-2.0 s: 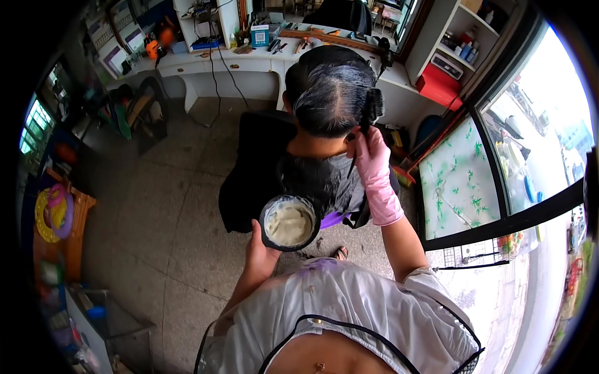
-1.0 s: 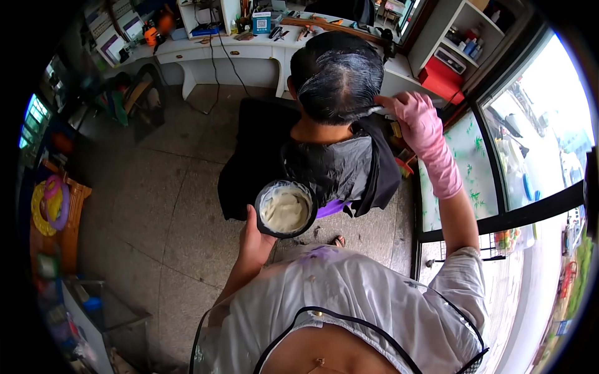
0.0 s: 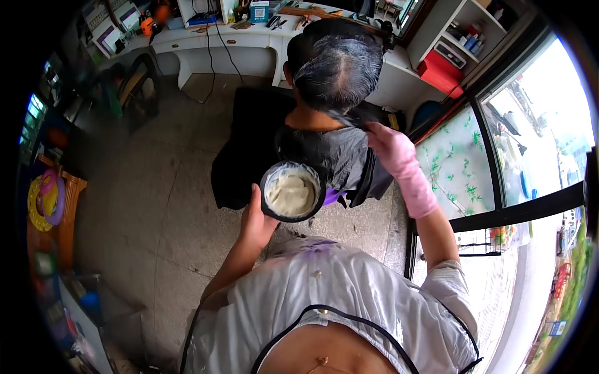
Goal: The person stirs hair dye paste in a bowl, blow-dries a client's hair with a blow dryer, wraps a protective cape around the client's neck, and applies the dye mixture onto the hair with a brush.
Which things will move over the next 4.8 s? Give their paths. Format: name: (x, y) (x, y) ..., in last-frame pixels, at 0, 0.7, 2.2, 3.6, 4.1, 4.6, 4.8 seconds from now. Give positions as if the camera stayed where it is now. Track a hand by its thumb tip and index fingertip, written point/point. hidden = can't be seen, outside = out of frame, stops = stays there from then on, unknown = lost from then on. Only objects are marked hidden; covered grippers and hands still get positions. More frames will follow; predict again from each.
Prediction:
black bowl of dye paste: (292, 192) (303, 192) hidden hidden (260, 184) (258, 183) (255, 183)
black dye brush with comb: (352, 121) (318, 182) (335, 121) (323, 120) (319, 115) (332, 120) (328, 117)
left hand: (252, 184)/(276, 182) (269, 192)/(284, 179) unknown
right hand: (371, 134)/(369, 124) (343, 188)/(339, 176) (358, 144)/(348, 125) (350, 149)/(336, 122) (341, 138)/(327, 114) (339, 133)/(342, 124) (335, 128)/(340, 123)

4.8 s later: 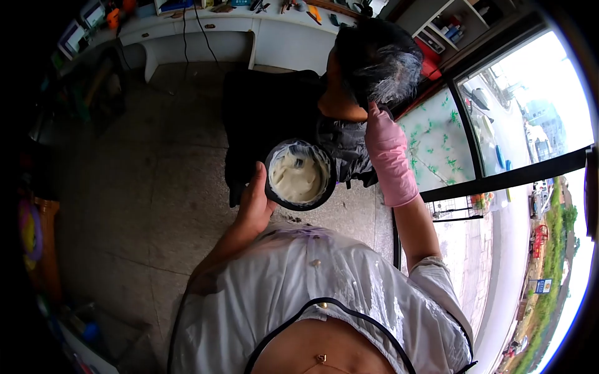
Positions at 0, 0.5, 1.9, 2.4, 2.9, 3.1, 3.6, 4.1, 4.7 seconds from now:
black bowl of dye paste: (300, 175) (302, 173) (329, 176) (342, 180) (354, 185) (355, 182) (367, 174) (368, 177) (369, 179)
black dye brush with comb: (366, 104) (373, 103) (387, 107) (385, 111) (373, 111) (388, 107) (372, 169) (396, 121) (390, 89)
left hand: (257, 161)/(281, 163) (261, 161)/(283, 163) (290, 166)/(311, 161) unknown
right hand: (376, 115)/(375, 110) (379, 115)/(379, 110) (412, 126)/(410, 113) (400, 130)/(396, 109) (396, 125)/(393, 108) (403, 117)/(399, 109) (397, 171)/(390, 161) (410, 139)/(411, 125) (400, 101)/(394, 96)

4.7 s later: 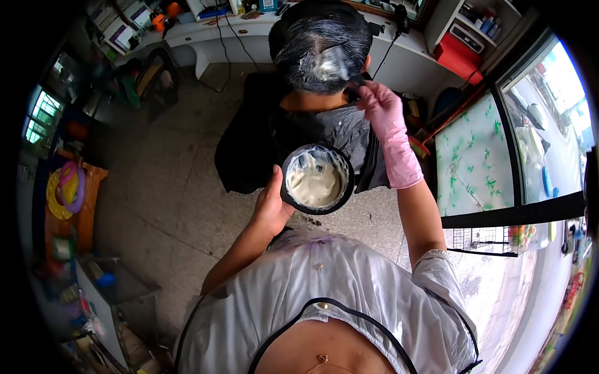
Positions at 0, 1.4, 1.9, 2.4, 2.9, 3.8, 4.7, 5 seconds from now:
black bowl of dye paste: (317, 179) (299, 184) stops
black dye brush with comb: (351, 79) (368, 93) (379, 84) (359, 85) (342, 95) (387, 92) (356, 97) (357, 106)
left hand: (273, 165)/(300, 166) (259, 175)/(286, 170) stops
right hand: (364, 91)/(360, 86) (366, 114)/(367, 96) (374, 112)/(378, 96) (361, 113)/(369, 89) (358, 126)/(360, 96) (380, 114)/(373, 106) (351, 121)/(361, 103) (352, 125)/(355, 111)

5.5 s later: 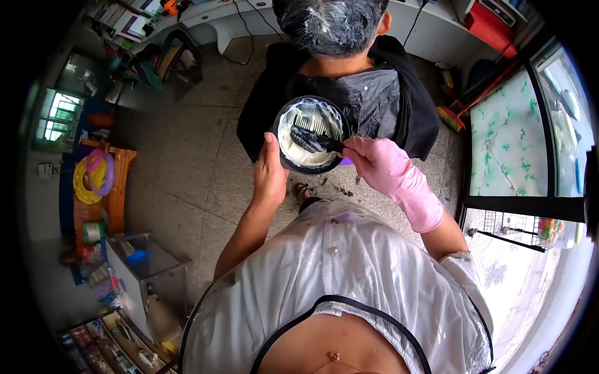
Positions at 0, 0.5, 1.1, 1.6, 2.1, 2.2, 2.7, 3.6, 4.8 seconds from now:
black bowl of dye paste: (312, 135) (308, 134) (298, 146) (294, 149) (298, 150) hidden hidden hidden (311, 146)
black dye brush with comb: (320, 140) (325, 136) (360, 45) (370, 51) (379, 47) (373, 47) (363, 56) (367, 64) (367, 59)
left hand: (266, 132)/(289, 126) (261, 131)/(287, 123) (254, 140)/(279, 133) stops
right hand: (349, 154)/(347, 149) (355, 149)/(347, 161) (364, 86)/(374, 58) (365, 79)/(376, 57) (367, 75)/(374, 57) (365, 71)/(370, 56) (356, 83)/(364, 66) (362, 85)/(361, 76) (366, 83)/(367, 71)

